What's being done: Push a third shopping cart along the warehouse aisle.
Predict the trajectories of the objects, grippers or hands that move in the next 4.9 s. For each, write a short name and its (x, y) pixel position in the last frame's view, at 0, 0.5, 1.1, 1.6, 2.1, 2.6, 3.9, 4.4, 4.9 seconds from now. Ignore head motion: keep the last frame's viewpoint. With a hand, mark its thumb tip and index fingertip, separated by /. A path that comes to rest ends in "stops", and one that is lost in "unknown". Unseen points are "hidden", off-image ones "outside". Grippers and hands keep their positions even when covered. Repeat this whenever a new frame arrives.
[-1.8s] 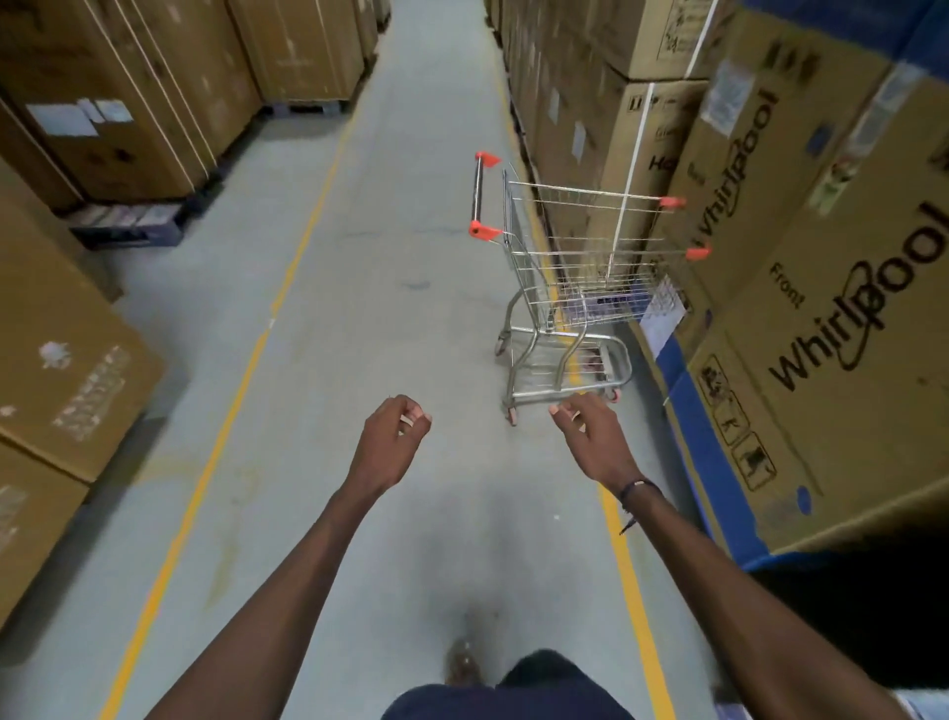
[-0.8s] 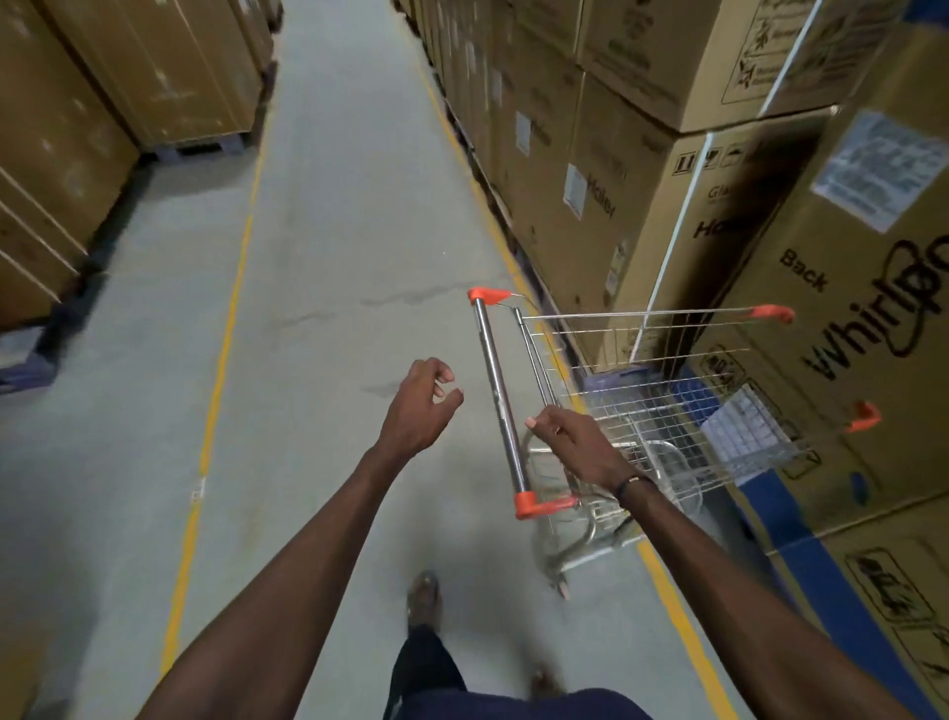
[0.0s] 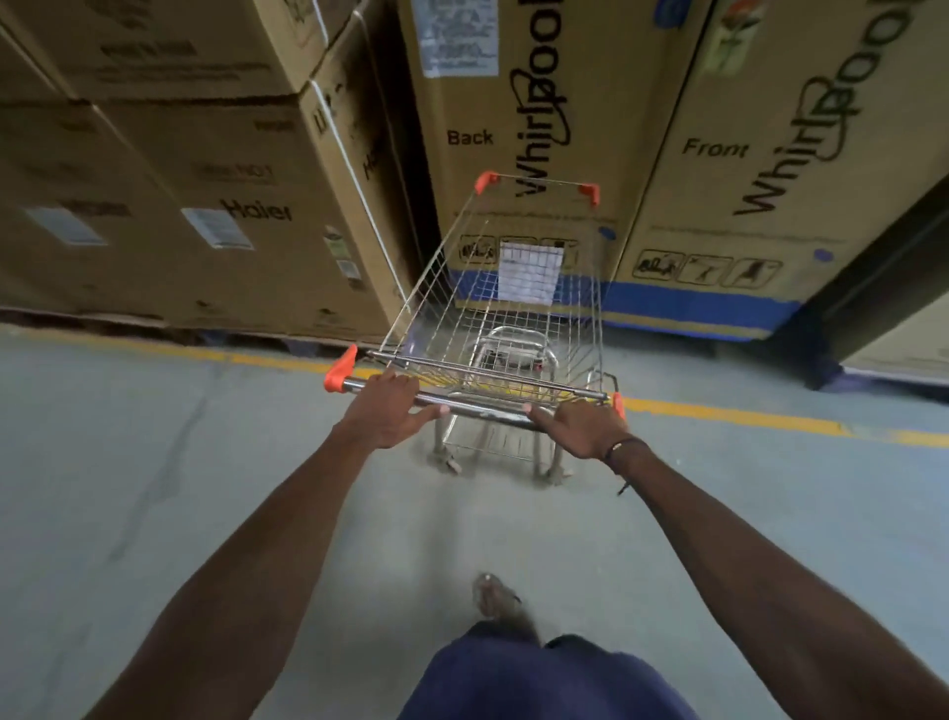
wire shopping cart with two red front corner caps: (501, 319) (525, 417) (572, 642) outside outside outside outside hidden hidden
left hand: (446, 408)/(409, 407) (466, 561)/(412, 548) outside outside outside outside outside outside unknown
right hand: (527, 402)/(569, 448) (570, 587)/(644, 613) outside outside outside outside outside unknown

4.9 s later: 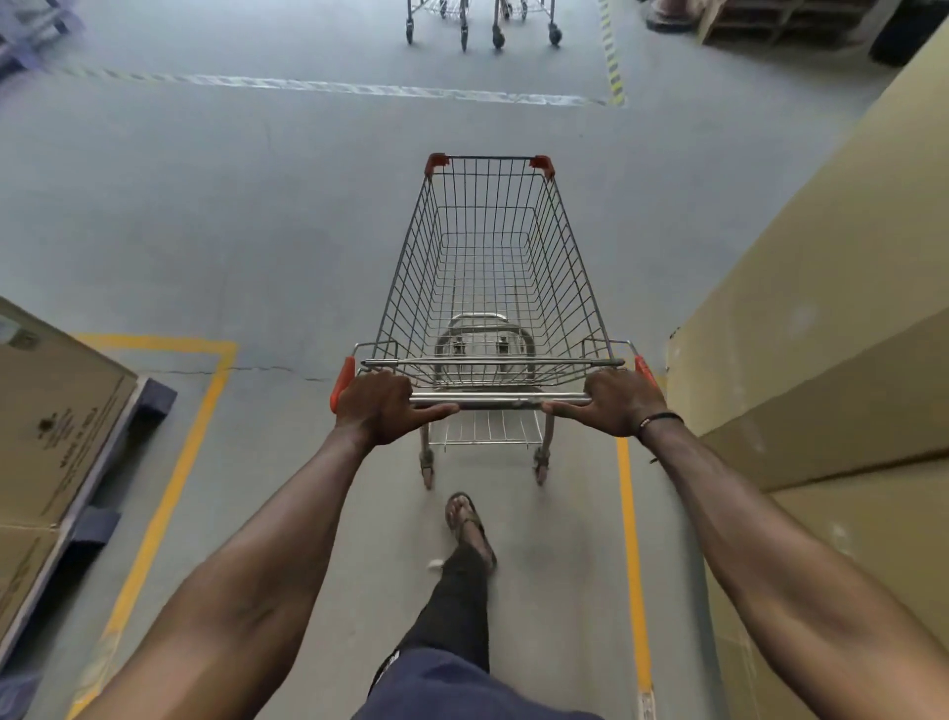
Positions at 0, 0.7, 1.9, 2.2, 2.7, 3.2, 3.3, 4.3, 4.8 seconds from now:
wire shopping cart with two red front corner caps: (488, 291) (445, 56) outside outside outside outside outside outside outside
left hand: (455, 403)/(391, 419) (443, 158)/(398, 184) outside/(324, 10) outside outside outside outside outside outside
right hand: (545, 406)/(608, 415) (505, 162)/(550, 178) outside/(430, 1) outside outside outside outside outside outside

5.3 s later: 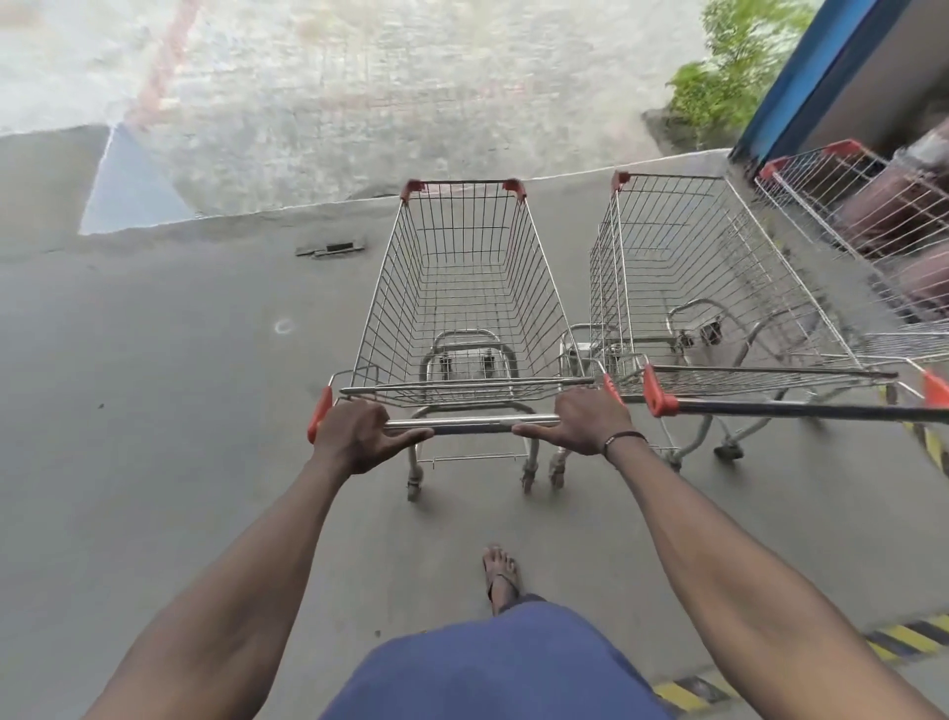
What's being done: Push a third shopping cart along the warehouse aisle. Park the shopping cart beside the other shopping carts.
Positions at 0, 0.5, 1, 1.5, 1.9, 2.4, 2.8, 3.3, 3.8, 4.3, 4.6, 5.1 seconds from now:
wire shopping cart with two red front corner caps: (464, 310) (466, 281) (447, 308) (377, 470) hidden hidden hidden hidden hidden hidden hidden hidden
left hand: (431, 432)/(362, 445) (451, 407)/(391, 429) (356, 463)/(334, 458) outside outside unknown
right hand: (516, 428)/(575, 432) (532, 393)/(588, 390) (408, 398)/(449, 380) outside/(173, 703) outside outside unknown

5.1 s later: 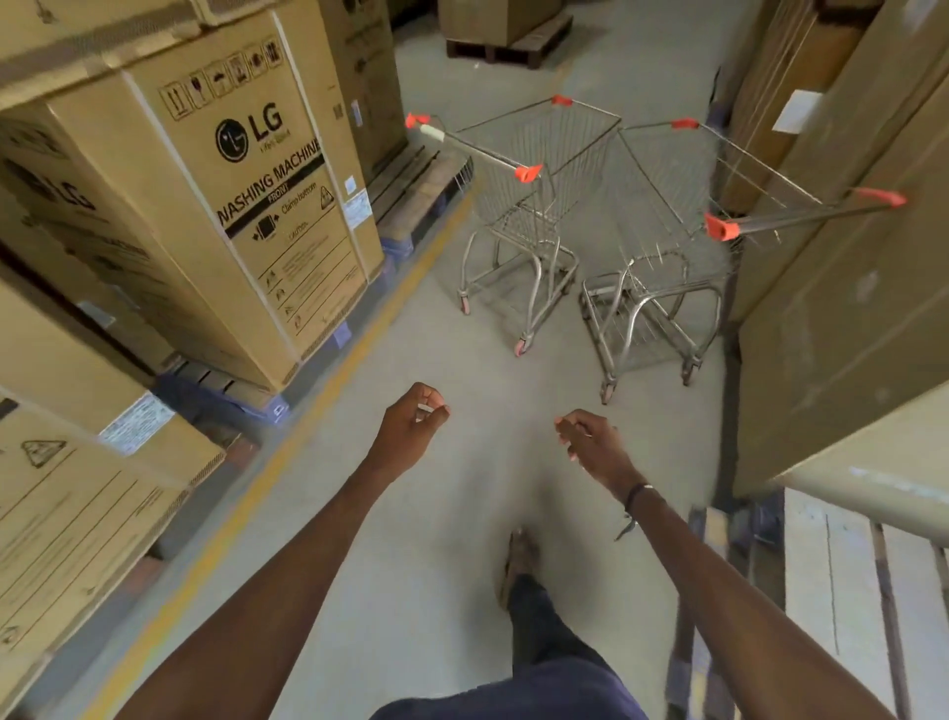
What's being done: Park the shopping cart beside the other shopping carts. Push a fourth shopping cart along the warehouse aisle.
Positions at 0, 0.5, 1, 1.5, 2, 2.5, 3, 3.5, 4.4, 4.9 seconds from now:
wire shopping cart with one red front corner cap: (525, 200) (525, 200) (515, 100) (509, 115) (504, 113) (468, 134) (433, 177) (398, 247) (287, 453) (232, 627)
left hand: (445, 412)/(437, 412) (460, 220)/(454, 216) (453, 124)/(445, 129) (455, 142)/(443, 141) (460, 151)/(438, 162) (436, 185)/(407, 186) (408, 245)/(376, 248) (357, 329)/(317, 330) (185, 567)/(153, 535) outside/(87, 680)
right hand: (559, 427)/(563, 445) (544, 223)/(550, 231) (502, 140)/(510, 148) (485, 160)/(499, 182) (489, 163)/(511, 183) (473, 200)/(502, 224) (451, 257)/(487, 279) (411, 352)/(457, 378) (251, 629)/(310, 692) outside

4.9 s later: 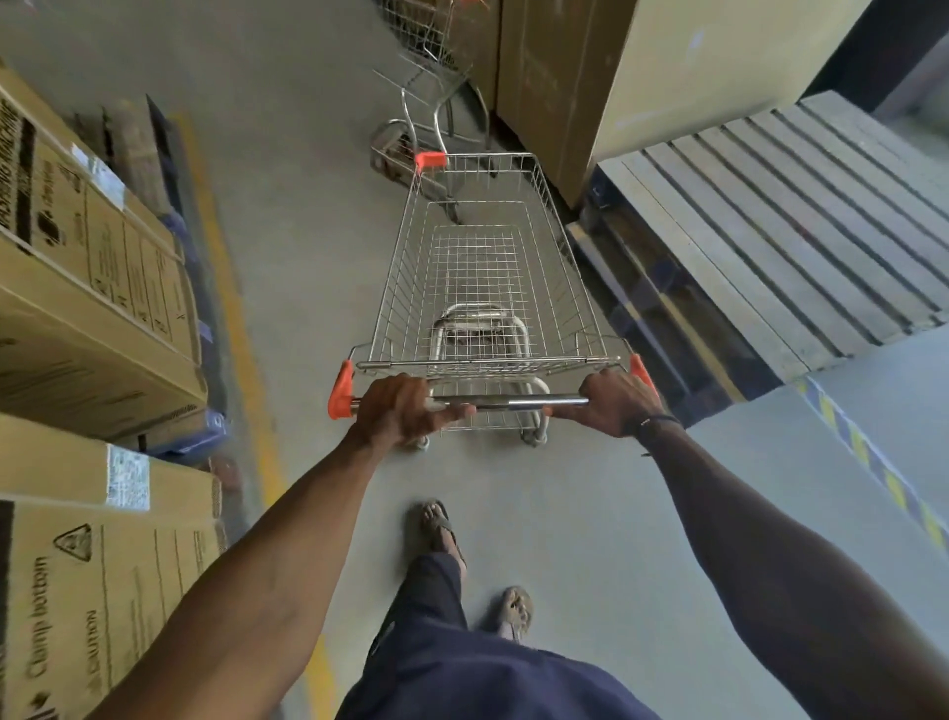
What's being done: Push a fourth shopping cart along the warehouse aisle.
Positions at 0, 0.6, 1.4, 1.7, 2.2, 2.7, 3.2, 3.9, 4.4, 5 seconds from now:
wire shopping cart with one red front corner cap: (480, 285) (569, 363) (711, 553) (828, 656) outside outside outside outside outside outside
left hand: (473, 407)/(416, 419) (502, 471)/(450, 455) (572, 616)/(523, 543) (636, 676)/(589, 582) outside/(789, 683) outside outside outside outside outside
right hand: (546, 408)/(601, 417) (576, 502)/(636, 539) (629, 697)/outside outside outside outside outside outside outside outside

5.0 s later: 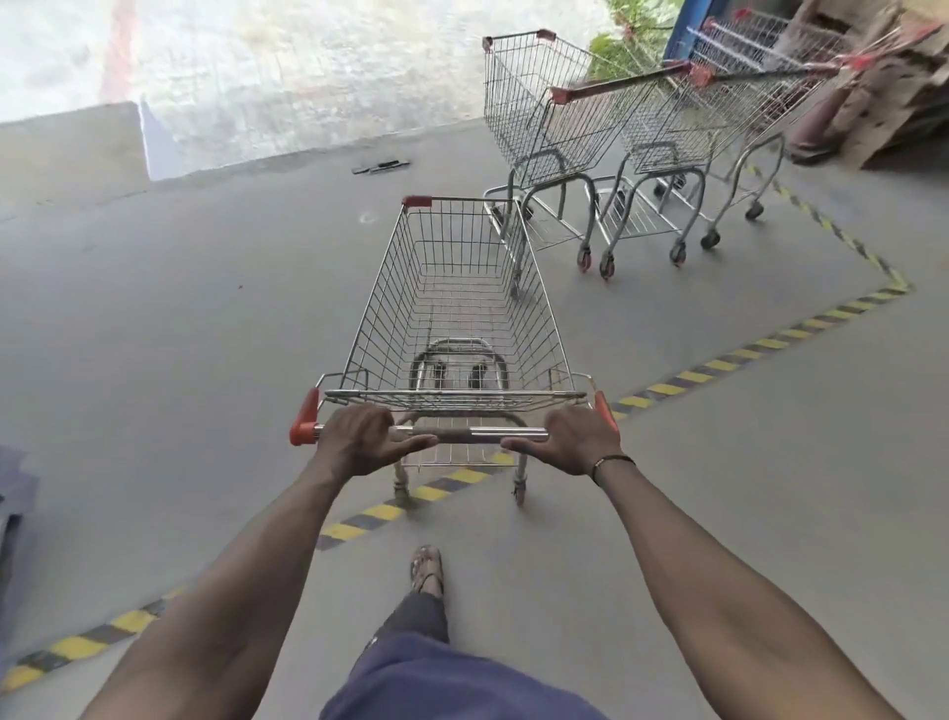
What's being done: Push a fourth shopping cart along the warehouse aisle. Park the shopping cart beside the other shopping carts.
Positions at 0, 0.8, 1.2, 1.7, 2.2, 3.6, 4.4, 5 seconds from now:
wire shopping cart with one red front corner cap: (458, 327) (457, 120) (449, 67) (433, 26) (441, 19) (463, 87) hidden hidden
left hand: (438, 438)/(369, 447) (462, 209)/(420, 218) (458, 151)/(423, 159) (434, 105)/(404, 118) (449, 98)/(420, 110) (362, 293)/(361, 289) outside unknown
right hand: (505, 439)/(563, 449) (505, 212)/(545, 225) (494, 155)/(528, 166) (468, 103)/(499, 117) (483, 95)/(503, 109) (365, 248)/(374, 244) outside outside

